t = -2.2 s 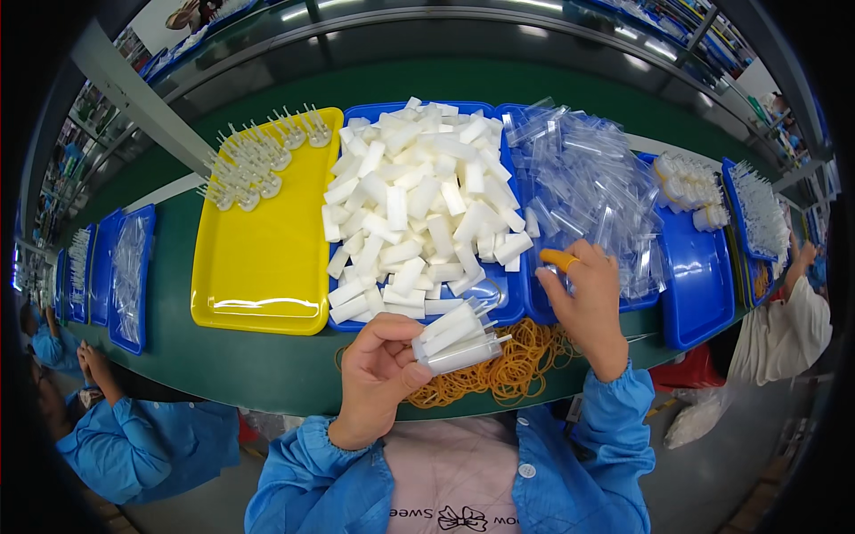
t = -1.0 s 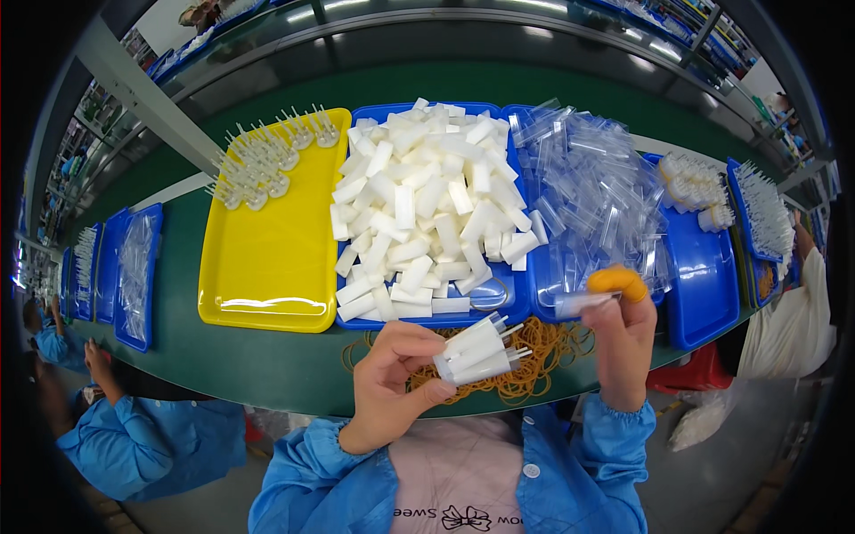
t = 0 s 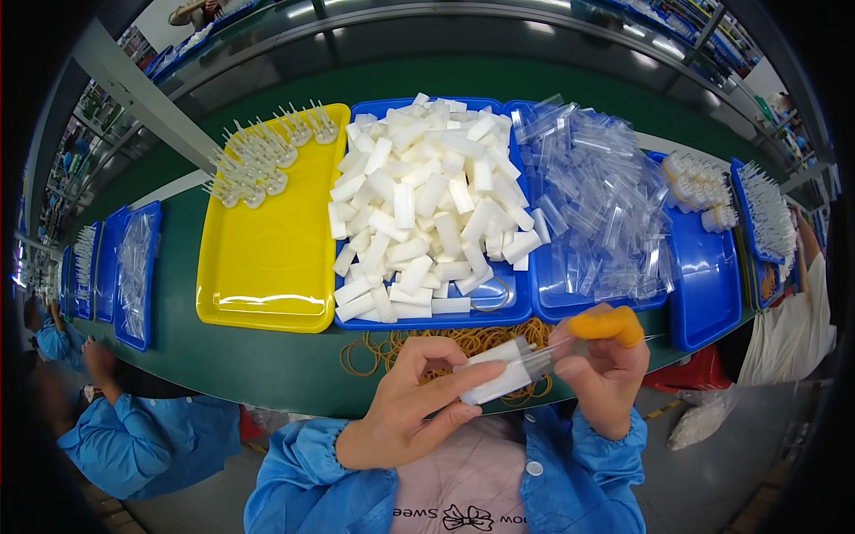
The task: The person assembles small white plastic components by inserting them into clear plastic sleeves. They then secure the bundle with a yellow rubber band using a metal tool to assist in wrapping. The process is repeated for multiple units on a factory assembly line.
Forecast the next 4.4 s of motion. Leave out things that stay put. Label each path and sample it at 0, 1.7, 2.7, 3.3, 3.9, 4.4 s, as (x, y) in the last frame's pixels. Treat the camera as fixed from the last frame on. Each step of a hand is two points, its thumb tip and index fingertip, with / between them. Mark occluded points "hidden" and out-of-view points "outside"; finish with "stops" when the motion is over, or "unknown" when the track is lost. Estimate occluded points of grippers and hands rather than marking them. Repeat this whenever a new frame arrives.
white pin base assembly with foam pieces: (494, 372) (351, 359) (359, 358) (466, 376) (403, 413) (440, 379)
yellow rubber band: hidden hidden hidden (470, 346) (460, 377) (450, 379)
left hand: (473, 414)/(490, 368) (319, 341)/(365, 328) (338, 332)/(374, 328) (502, 399)/(493, 363) (432, 430)/(409, 383) (462, 379)/(436, 314)
right hand: (548, 368)/(569, 328) (484, 322)/(491, 303) (482, 294)/(480, 286) (477, 343)/(484, 318) (482, 436)/(485, 422) (473, 413)/(458, 356)

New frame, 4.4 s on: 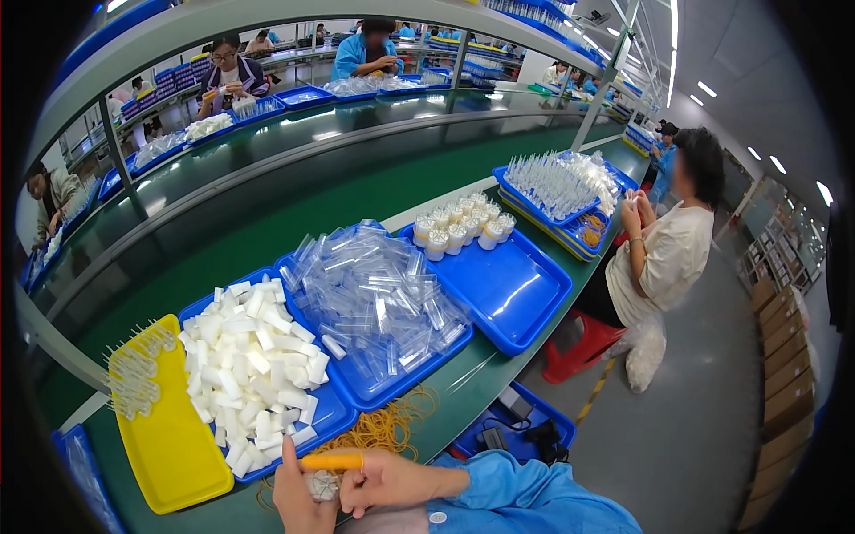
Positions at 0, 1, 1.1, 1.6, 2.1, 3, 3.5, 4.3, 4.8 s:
white pin base assembly with foam pieces: (321, 485) (272, 474) (271, 475) (268, 482) (297, 478) (325, 483) (322, 485) (326, 485) (322, 478)
yellow rubber band: (322, 481) (272, 472) (272, 472) (268, 481) (299, 481) (326, 492) (323, 492) (325, 492) (321, 485)
metal tweezers: (464, 378) (464, 378) (464, 378) (483, 393) (497, 382) (303, 424) (312, 425) (307, 433) (315, 422)
left hand: (340, 479)/(286, 442) (264, 480)/(253, 437) (264, 482)/(250, 437) (242, 487)/(259, 446) (267, 473)/(297, 441) (346, 499)/(319, 454) (349, 498)/(314, 454) (352, 499)/(320, 456) (349, 490)/(310, 447)
right hand: (346, 494)/(312, 462) (455, 402)/(448, 380) (458, 400)/(453, 378) (503, 414)/(485, 388) (501, 377)/(493, 373) (321, 439)/(315, 442) (325, 440)/(323, 444) (323, 453)/(322, 458) (335, 424)/(331, 434)

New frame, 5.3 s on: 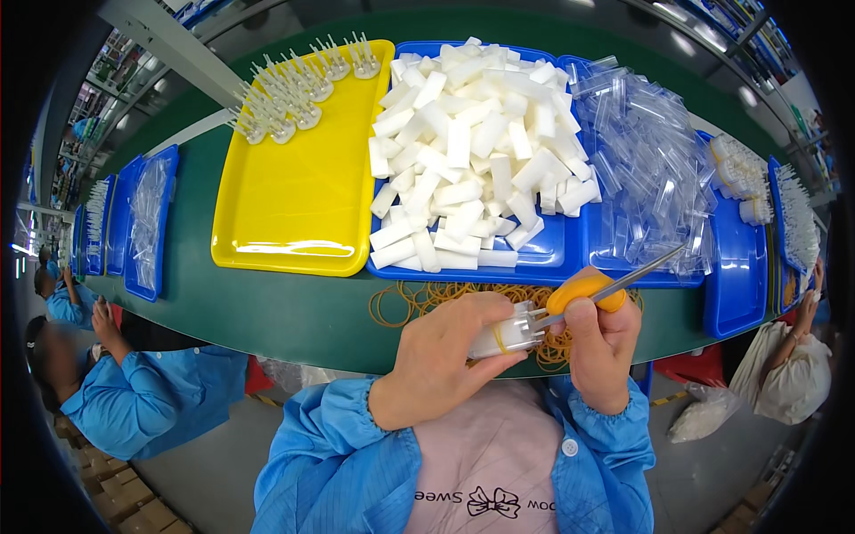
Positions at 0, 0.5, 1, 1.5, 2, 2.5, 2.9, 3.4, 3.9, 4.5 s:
white pin base assembly with foam pieces: (505, 334) (508, 337) (517, 376) (523, 343) (513, 339) (502, 326) (540, 339) (537, 349) (540, 345) (533, 335)
yellow rubber band: (498, 338) (497, 346) (509, 373) (507, 357) (508, 350) (503, 326) (540, 338) (538, 351) (542, 349) (529, 339)
metal tweezers: (612, 287) (627, 349) (632, 360) (659, 333) (656, 335) (686, 316) (677, 304) stops
left hand: (516, 356)/(508, 308) (505, 359)/(509, 320) (518, 413)/(540, 351) (505, 351)/(529, 310) (488, 312)/(536, 315) (477, 296)/(529, 303) (515, 315)/(561, 323) (527, 331)/(547, 291) (536, 345)/(548, 291) (526, 331)/(531, 287)
right hand: (571, 302)/(556, 301) (565, 338)/(560, 329) (576, 376)/(570, 353) (615, 346)/(600, 334) (611, 329)/(606, 315) (686, 316)/(693, 298) (531, 381)/(577, 296) (537, 378)/(565, 308) (542, 380)/(558, 313) (534, 365)/(545, 309)

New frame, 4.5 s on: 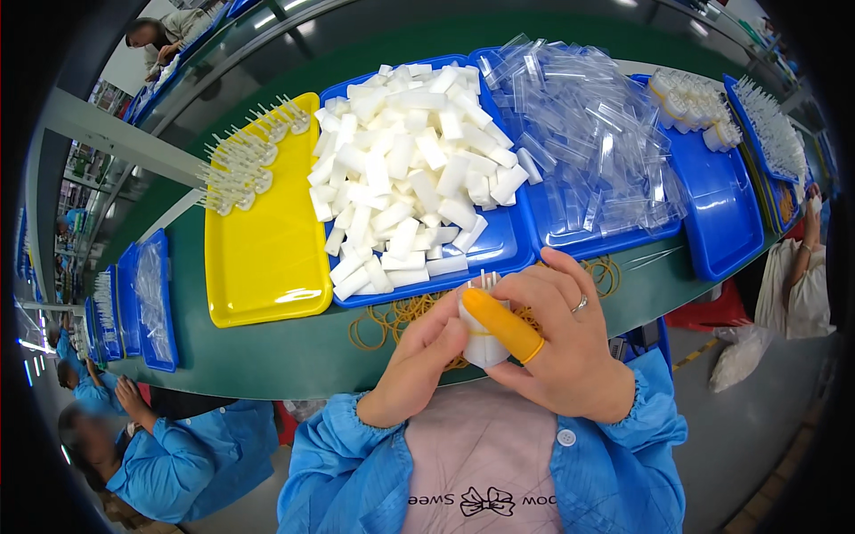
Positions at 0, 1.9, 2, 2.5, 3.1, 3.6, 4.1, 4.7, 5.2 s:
white pin base assembly with foam pieces: (486, 328) (488, 335) (479, 332) (485, 340) (490, 345) (479, 333) (483, 340) (479, 340) (471, 362)
yellow rubber band: (482, 334) (487, 336) (478, 334) (484, 343) (490, 347) (480, 335) (485, 337) (480, 341) (464, 379)
left hand: (470, 327)/(482, 284) (481, 347)/(494, 293) (489, 355)/(488, 289) (489, 372)/(494, 299) (467, 344)/(503, 311) (459, 335)/(496, 301) (457, 332)/(510, 314) (448, 338)/(499, 309) (449, 360)/(498, 312)
right hand: (499, 357)/(483, 302) (504, 368)/(501, 303) (498, 367)/(496, 305) (504, 371)/(499, 312) (496, 378)/(497, 316) (503, 389)/(509, 285) (487, 380)/(493, 302) (487, 381)/(494, 299) (524, 408)/(512, 282)

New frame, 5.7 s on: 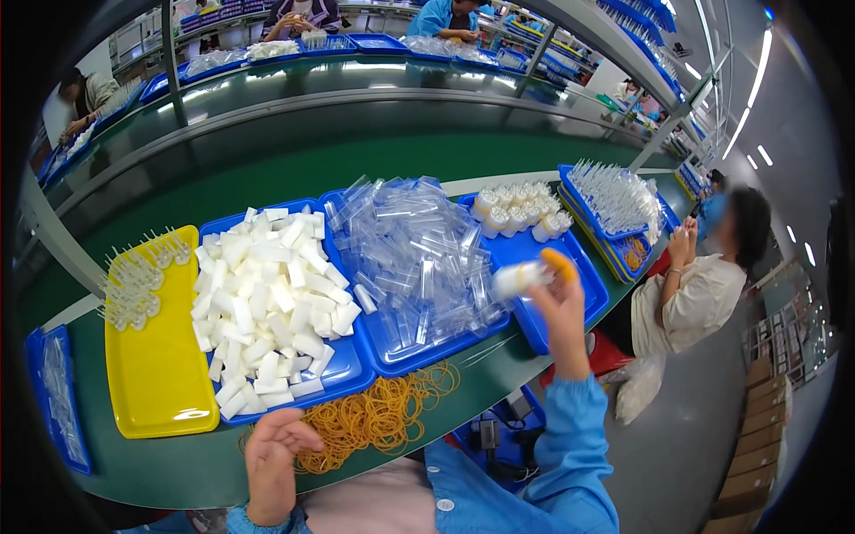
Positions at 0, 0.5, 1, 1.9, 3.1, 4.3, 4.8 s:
white pin base assembly with foam pieces: (520, 279) (549, 221) (543, 231) stops
round white base with pins: hidden hidden hidden hidden (329, 473) (308, 443) (327, 448)
white foam piece: (365, 299) (365, 299) (365, 299) (395, 340) (380, 405) (313, 433) (335, 447)
white foam piece: hidden hidden hidden hidden (346, 329) (351, 329) (374, 376)
left hand: (277, 447)/(295, 412) (232, 434)/(245, 422) (244, 427)/(256, 421) (185, 383)/(191, 370) (321, 497)/(316, 473) (303, 464)/(290, 444) (315, 471)/(315, 459)
right hand: (530, 287)/(544, 254) (542, 220)/(557, 207) (395, 275)/(388, 271) (407, 347)/(405, 330) (394, 387)/(382, 381) (363, 335)/(357, 321) (390, 350)/(371, 361)

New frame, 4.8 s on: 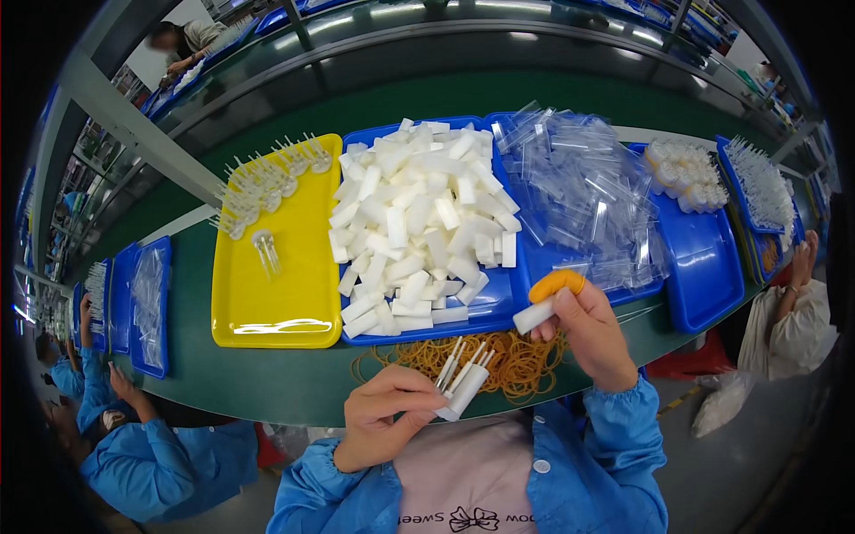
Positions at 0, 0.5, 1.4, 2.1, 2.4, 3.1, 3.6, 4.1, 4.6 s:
round white base with pins: (458, 388) (469, 388) (472, 387) (468, 382) (467, 380) (469, 388) (446, 365) (467, 377) (473, 380)
white foam piece: (466, 388) (479, 391) (484, 392) (480, 388) (479, 386) (486, 397) (456, 364) (477, 375) (485, 381)
white foam piece: (533, 316) (501, 352) (505, 355) (499, 358) (495, 359) (478, 384) (448, 362) (469, 370) (474, 375)
white foam piece: (509, 250) (509, 250) (509, 250) (509, 250) (509, 250) (509, 250) (510, 251) (516, 304) (498, 332)
left hand: (436, 412)/(443, 399) (447, 414)/(459, 401) (455, 413)/(458, 389) (453, 404)/(451, 380) (454, 401)/(449, 375) (454, 406)/(446, 372) (436, 382)/(432, 353) (447, 402)/(449, 392) (453, 405)/(460, 396)
right hand: (556, 291)/(532, 300) (513, 319)/(498, 330) (512, 324)/(505, 320) (508, 356)/(489, 350) (507, 356)/(490, 328) (493, 379)/(490, 361) (512, 265)/(514, 240) (529, 283)/(515, 296) (504, 309)/(498, 320)

